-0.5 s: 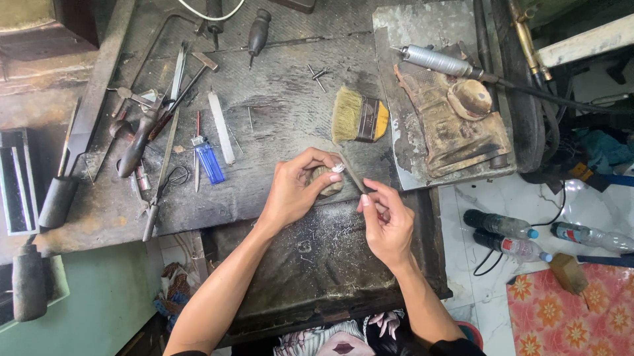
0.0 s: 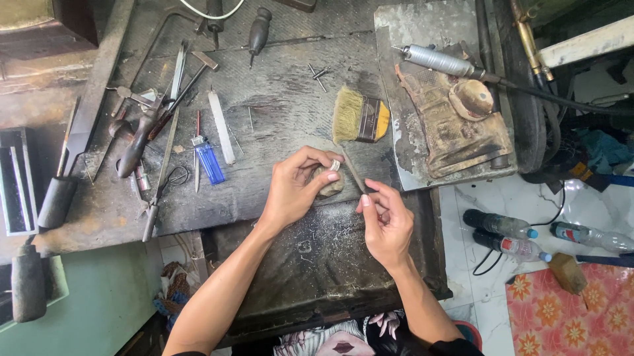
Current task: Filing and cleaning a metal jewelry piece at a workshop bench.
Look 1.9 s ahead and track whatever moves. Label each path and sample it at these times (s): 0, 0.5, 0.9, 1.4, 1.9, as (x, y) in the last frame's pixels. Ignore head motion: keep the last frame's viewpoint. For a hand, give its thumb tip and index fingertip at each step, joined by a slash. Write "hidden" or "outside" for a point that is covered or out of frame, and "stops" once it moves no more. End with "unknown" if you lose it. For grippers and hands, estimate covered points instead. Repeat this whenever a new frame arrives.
small silver jewelry piece: (336, 165) (339, 170) (346, 173) stops
slim metal hand file: (356, 177) (368, 177) (362, 184) (363, 192) (360, 192)
left hand: (335, 175)/(330, 165) (342, 179)/(342, 162) (352, 183)/(347, 163) (344, 182)/(344, 168) (342, 187)/(348, 174)
right hand: (365, 198)/(368, 181) (373, 199)/(378, 185) (370, 204)/(373, 191) (370, 207)/(372, 193) (373, 207)/(369, 194)

